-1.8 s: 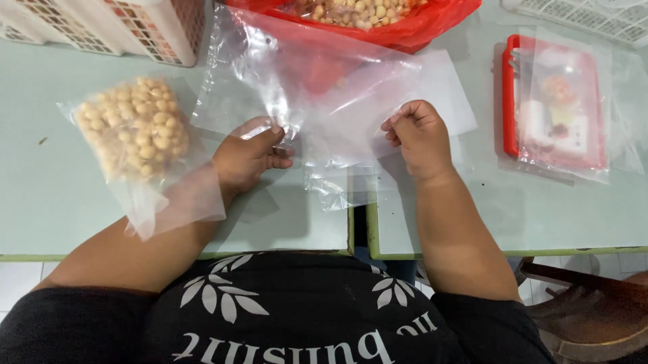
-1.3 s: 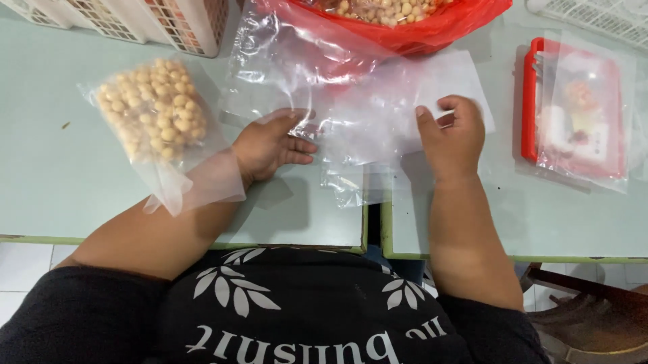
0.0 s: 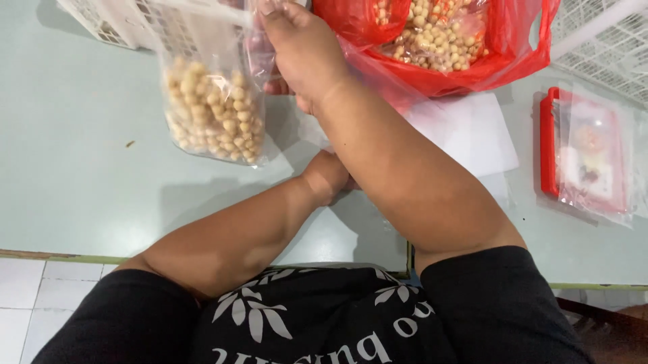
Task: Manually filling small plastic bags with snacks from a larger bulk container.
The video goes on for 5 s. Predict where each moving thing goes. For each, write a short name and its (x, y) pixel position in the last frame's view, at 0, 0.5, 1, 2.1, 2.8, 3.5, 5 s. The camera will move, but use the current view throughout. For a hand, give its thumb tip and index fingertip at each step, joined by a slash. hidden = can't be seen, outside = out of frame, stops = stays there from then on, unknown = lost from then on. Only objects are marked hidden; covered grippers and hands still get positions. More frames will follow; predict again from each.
large clear plastic bag: (329, 101) (326, 124) (364, 118) (364, 107) (363, 119) (361, 114) (343, 104)
left hand: (355, 147)/(349, 152) (362, 153)/(360, 157) (351, 159)/(353, 122) (337, 139)/(337, 116) (321, 135)/(343, 121) (341, 144)/(346, 146) (333, 129)/(330, 133)
right hand: (264, 4)/(256, 23) (274, 49)/(280, 37) (463, 117)/(455, 118) (429, 136)/(425, 137) (413, 178)/(401, 151) (433, 221)/(432, 228) (398, 143)/(409, 119)

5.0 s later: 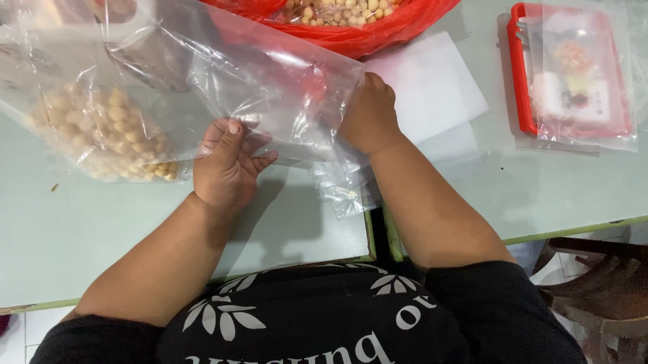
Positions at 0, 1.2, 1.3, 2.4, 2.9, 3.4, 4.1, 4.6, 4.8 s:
large clear plastic bag: (238, 91) (236, 87) (235, 87) (257, 89) (277, 113) (287, 116) (282, 125) (285, 140) (285, 142)
small snack packet with orange print: hidden (381, 108) (386, 113) (348, 99) (281, 166) (273, 164) (265, 153) (263, 167) (269, 163)
left hand: (233, 122)/(238, 126) (225, 123)/(233, 126) (225, 122)/(233, 125) (255, 136)/(266, 136) (259, 163)/(278, 116) (301, 193)/(317, 160) (233, 137)/(243, 99) (243, 154)/(252, 113) (237, 159)/(253, 118)
right hand: (333, 115)/(340, 86) (405, 102)/(379, 91) (407, 103)/(382, 94) (359, 119)/(358, 88) (300, 185)/(286, 171) (289, 184)/(276, 160) (281, 170)/(279, 150) (255, 200)/(272, 162) (265, 179)/(280, 172)

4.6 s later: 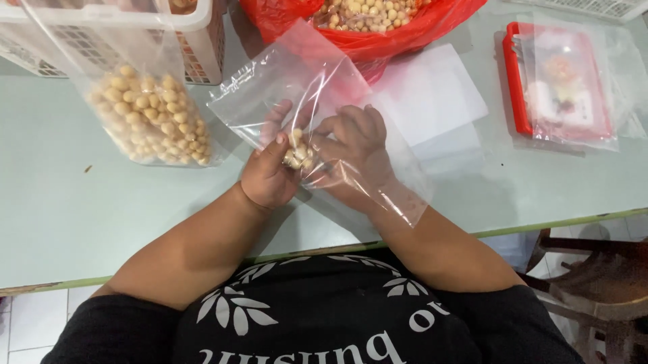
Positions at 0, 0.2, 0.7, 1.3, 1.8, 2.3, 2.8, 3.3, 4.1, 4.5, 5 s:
large clear plastic bag: (319, 126) (321, 128) (362, 150) (362, 165) (354, 160) (355, 160) (356, 162) (357, 158) stops
small snack packet with orange print: (298, 151) (305, 147) (302, 148) (305, 150) (286, 151) (278, 144) (282, 148) (287, 149) (298, 157) (302, 160) (304, 162)
left hand: (281, 137)/(286, 104) (280, 140)/(289, 107) (332, 177)/(339, 168) (296, 140)/(315, 120) (282, 141)/(306, 122) (288, 148)/(310, 123) (290, 149)/(317, 127) (256, 145)/(321, 119) (250, 149)/(308, 124) (258, 154)/(308, 130) (256, 153)/(310, 123)
right hand: (291, 180)/(309, 145) (303, 159)/(314, 155) (305, 163)/(305, 137) (319, 159)/(303, 138) (309, 160)/(285, 143) (297, 166)/(289, 145) (298, 160)/(294, 141) (284, 170)/(300, 146) (305, 165)/(294, 146) (303, 166)/(299, 147) (298, 165)/(294, 144)

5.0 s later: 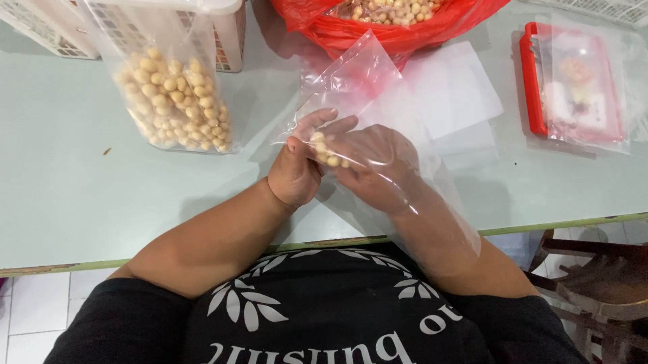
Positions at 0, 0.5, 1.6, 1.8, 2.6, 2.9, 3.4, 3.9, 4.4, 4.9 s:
large clear plastic bag: (378, 147) (378, 148) (379, 149) (376, 151) (377, 160) (386, 156) (381, 151) (380, 154) (375, 149) (358, 125)
small snack packet with orange print: (328, 151) (331, 148) (324, 144) (315, 147) (310, 138) (320, 133) (313, 130) (313, 134) (302, 122) (286, 108)
left hand: (283, 140)/(333, 113) (291, 136)/(338, 110) (309, 137)/(341, 110) (299, 139)/(334, 113) (325, 152)/(341, 120) (324, 142)/(334, 119) (312, 126)/(329, 114) (314, 120)/(331, 105) (312, 116)/(323, 109) (287, 98)/(299, 99)
right hand: (322, 154)/(320, 133) (330, 159)/(331, 135) (321, 157)/(335, 134) (309, 167)/(307, 145) (322, 156)/(323, 147) (333, 153)/(333, 144) (332, 153)/(322, 134) (332, 160)/(323, 144) (326, 170)/(315, 130) (414, 239)/(391, 229)

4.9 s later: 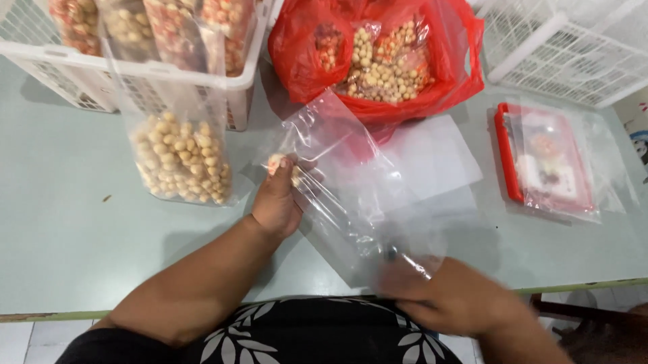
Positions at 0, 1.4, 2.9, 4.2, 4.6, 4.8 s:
large clear plastic bag: (349, 187) (357, 203) (356, 200) (367, 203) (367, 216) (362, 218)
small snack packet with orange print: (283, 168) (295, 170) (296, 167) (303, 185) stops
small snack packet with orange print: hidden (417, 72) (448, 94) (350, 208) (334, 209) (328, 209)
left hand: (286, 160)/(296, 160) (288, 159)/(302, 164) (285, 155)/(303, 161) (294, 179)/(323, 174) (303, 180)/(330, 179) (300, 184)/(323, 175)
right hand: (400, 304)/(378, 292) (388, 114)/(394, 89) (439, 94)/(473, 99) (359, 227)/(365, 197) (350, 222)/(358, 211) (340, 226)/(352, 216)

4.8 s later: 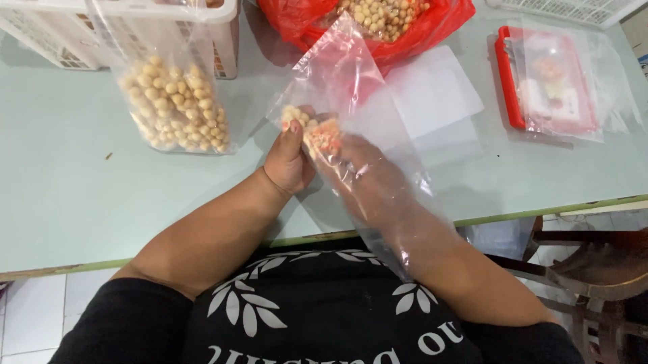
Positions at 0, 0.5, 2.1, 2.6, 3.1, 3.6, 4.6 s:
large clear plastic bag: (359, 147) (378, 148) (389, 160) (383, 160) (384, 158) (386, 158) (378, 162)
small snack packet with orange print: (295, 119) (300, 128) (320, 132) (328, 131) (320, 126) (323, 128) hidden
small snack packet with orange print: (324, 139) (322, 120) (343, 133) (355, 127) (349, 129) (360, 132) (329, 141)
left hand: (295, 120)/(317, 111) (300, 125)/(339, 124) (320, 142)/(344, 152) (324, 134)/(337, 121) (326, 136)/(342, 121) (328, 140)/(338, 128) (318, 128)/(325, 125)
right hand: (338, 155)/(349, 144) (342, 157)/(331, 135) (331, 162)/(345, 115) (337, 151)/(353, 110) (347, 127)/(333, 124) (339, 153)/(367, 118) (348, 148)/(345, 128)

